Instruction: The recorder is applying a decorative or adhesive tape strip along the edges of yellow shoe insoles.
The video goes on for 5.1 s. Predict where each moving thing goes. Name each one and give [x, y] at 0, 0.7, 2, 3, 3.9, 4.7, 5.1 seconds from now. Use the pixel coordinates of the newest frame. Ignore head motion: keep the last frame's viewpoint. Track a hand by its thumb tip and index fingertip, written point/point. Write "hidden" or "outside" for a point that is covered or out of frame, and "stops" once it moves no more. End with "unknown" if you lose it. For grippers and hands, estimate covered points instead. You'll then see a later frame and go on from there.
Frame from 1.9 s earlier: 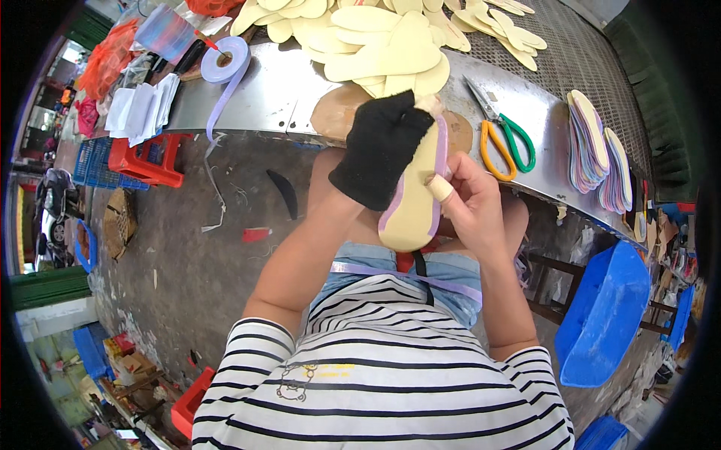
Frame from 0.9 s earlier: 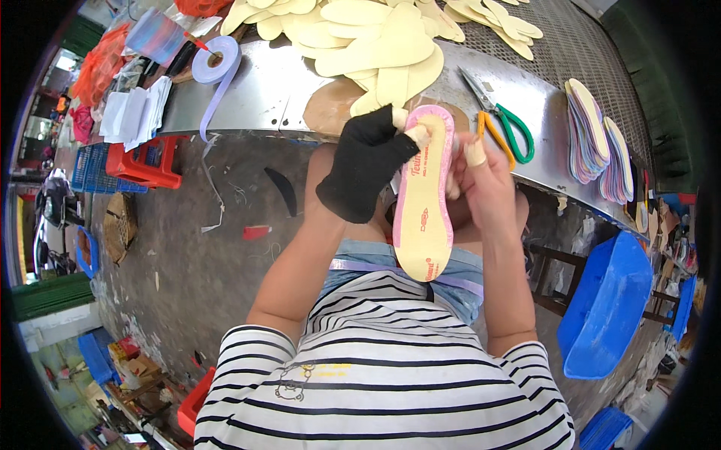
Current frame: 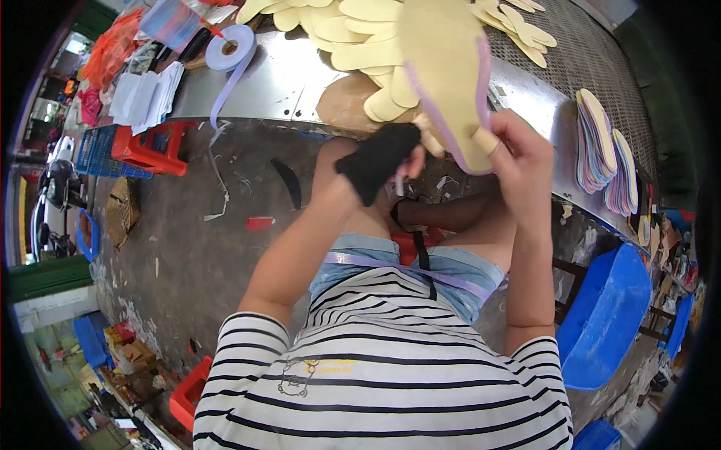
yellow insole with purple trim: [448, 79] [387, 78] [612, 123] [603, 124] stops
yellow insole with purple trim: hidden hidden hidden hidden [393, 98] [417, 117] [421, 118]
purple tape strip: hidden hidden hidden [442, 131] [449, 150] [463, 110] [463, 108]
left hand: [424, 143]/[431, 154] [416, 127]/[423, 129] [436, 141]/[444, 141] [336, 55]/[317, 54] [407, 122]/[406, 98] [425, 126]/[421, 100] [432, 132]/[425, 102]
right hand: [470, 143]/[471, 130] [433, 161]/[434, 138] [575, 148]/[585, 132] [444, 103]/[438, 97] [449, 157]/[442, 149] [468, 118]/[466, 114] [473, 120]/[475, 108]

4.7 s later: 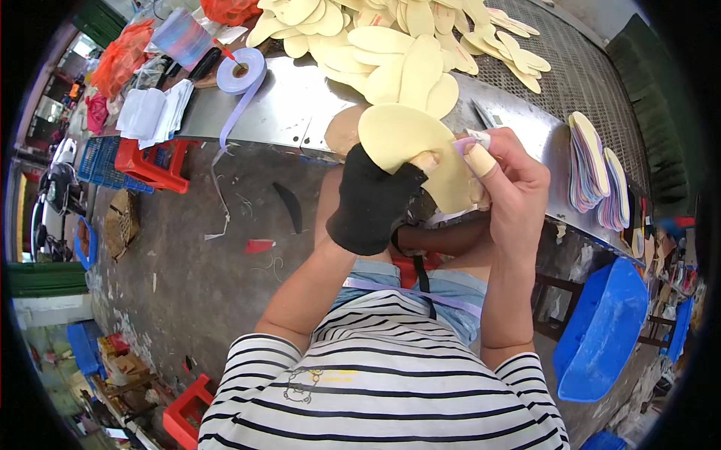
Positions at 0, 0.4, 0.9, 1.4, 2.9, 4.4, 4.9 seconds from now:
yellow insole with purple trim: [424, 152] [427, 153] [410, 146] [411, 147] [377, 129] [414, 218] [379, 231]
purple tape strip: [464, 146] [465, 143] [449, 154] [440, 145] [418, 151] [442, 197] [436, 187]
left hand: [431, 161]/[427, 137] [436, 166]/[431, 138] [431, 127]/[433, 108] [427, 120]/[427, 98] [397, 110]/[409, 108] [409, 235]/[404, 211] [407, 229]/[410, 219]
right hand: [469, 153]/[467, 150] [473, 154]/[475, 144] [457, 150]/[449, 149] [440, 170]/[441, 174] [451, 190]/[449, 188] [448, 205]/[442, 182] [498, 208]/[497, 193]

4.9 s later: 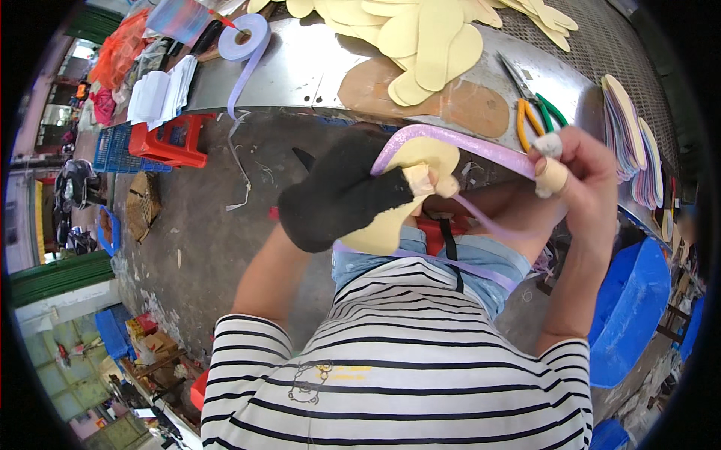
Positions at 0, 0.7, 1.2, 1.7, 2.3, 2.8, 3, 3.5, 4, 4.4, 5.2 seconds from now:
yellow insole with purple trim: [397, 193] [425, 155] [427, 141] [370, 117] [347, 180] [373, 180] [391, 165] [373, 158] [394, 160] [419, 150] [485, 199]
scissors with green and orange handles: [532, 102] [532, 102] [532, 102] [532, 102] [532, 102] [527, 99] [531, 102] [480, 205] [479, 204] [541, 93] [541, 93]
purple tape strip: [462, 141] [420, 77] [437, 79] [383, 96] [355, 179] [377, 158] [395, 142] [375, 130] [405, 139] [440, 162] [493, 178]
left hand: [430, 190]/[433, 178] [455, 127]/[443, 83] [440, 90]/[441, 66] [388, 106]/[402, 85] [334, 142]/[352, 152] [355, 142]/[368, 144] [372, 127]/[384, 129] [356, 112]/[376, 113] [386, 121]/[405, 129] [444, 164]/[447, 156] [506, 229]/[505, 152]
right hand: [535, 167]/[534, 150] [445, 150]/[450, 148] [446, 147]/[451, 143] [458, 145]/[452, 143] [554, 93]/[518, 87] [541, 113]/[535, 94] [546, 131]/[554, 111] [471, 236]/[490, 206] [477, 222]/[501, 204] [599, 127]/[562, 87] [637, 172]/[556, 92]

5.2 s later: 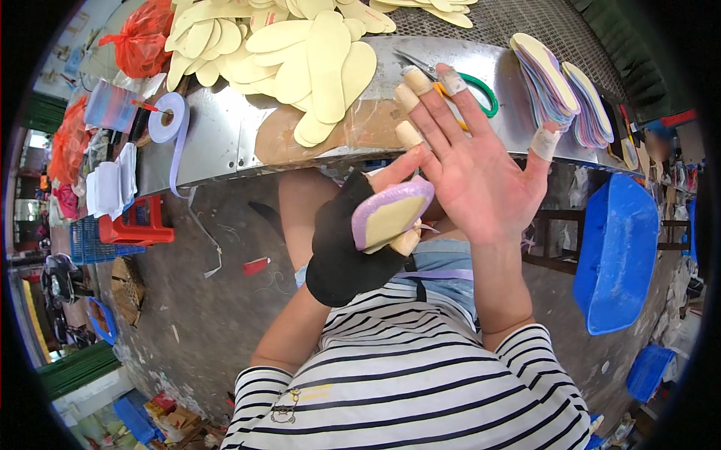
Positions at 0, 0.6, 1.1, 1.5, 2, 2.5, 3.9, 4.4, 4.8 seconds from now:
yellow insole with purple trim: [392, 216] [312, 172] [306, 166] [318, 170] [339, 167] [362, 201] [365, 229] [354, 197] [365, 178]
purple tape strip: [394, 193] [351, 172] [346, 165] [368, 187] [380, 171] hidden hidden hidden hidden
left hand: [423, 238]/[401, 162] [324, 159]/[332, 148] [322, 152]/[325, 142] [342, 161]/[345, 149] [358, 156]/[359, 148] [365, 150]/[373, 153] [355, 146]/[353, 151] [330, 130]/[345, 136] [357, 170]/[367, 163]
right hand: [557, 125]/[439, 80] [386, 199]/[394, 182] [388, 193]/[395, 191] [369, 208]/[387, 199] [372, 201]/[395, 198] [378, 128]/[391, 139] [384, 163]/[375, 178] [374, 171]/[384, 186] [384, 171]/[391, 177]

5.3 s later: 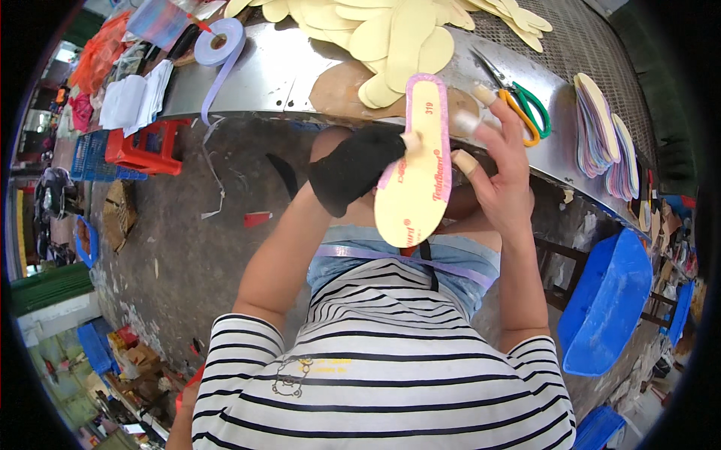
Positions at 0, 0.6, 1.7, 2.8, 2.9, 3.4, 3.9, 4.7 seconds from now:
yellow insole with purple trim: [419, 163] [640, 137] [624, 145] stops
yellow insole: hidden hidden [372, 90] outside [490, 14] [353, 66] [380, 111] [406, 124]
purple tape strip: hidden hidden [454, 163] [534, 103] [527, 111] [461, 174] [464, 193] [443, 149]
left hand: [399, 143]/[409, 145] [407, 134]/[423, 133] [374, 91]/[357, 74] [354, 77]/[341, 66] [362, 61]/[362, 63] [353, 67]/[354, 51] [369, 94]/[360, 70] [404, 124]/[403, 99]
right hand: [465, 154]/[458, 127] [642, 156]/[646, 149] [451, 112]/[444, 103] [590, 42]/[575, 37] [560, 67]/[554, 62] [494, 102]/[483, 92] [468, 130]/[461, 114] [438, 114]/[443, 110]

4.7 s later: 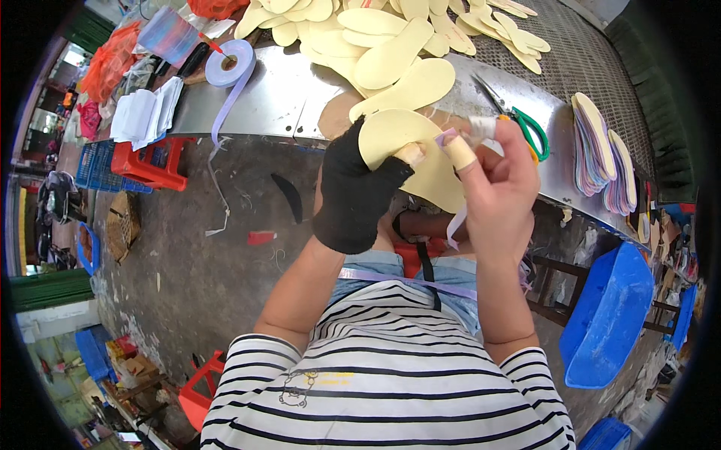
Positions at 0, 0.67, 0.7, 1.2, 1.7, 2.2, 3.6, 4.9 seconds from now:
yellow insole: [419, 155] [400, 152] [401, 155] [408, 142] [376, 135] [388, 135] [400, 161] [402, 213]
purple tape strip: [453, 180] [437, 145] [435, 143] [436, 130] [405, 146] [415, 164] [428, 163] [422, 153]
left hand: [417, 156]/[417, 132] [409, 119]/[417, 97] [413, 121]/[419, 98] [420, 110]/[421, 87] [396, 123]/[403, 107] [412, 131]/[410, 109] [367, 142]/[353, 97] [412, 176]/[419, 154]
right hand: [449, 146]/[454, 142] [449, 159]/[447, 157] [449, 159]/[451, 158] [431, 155]/[427, 157] [430, 173]/[428, 169] [419, 188]/[419, 187] [451, 191]/[447, 178] [438, 201]/[447, 200]

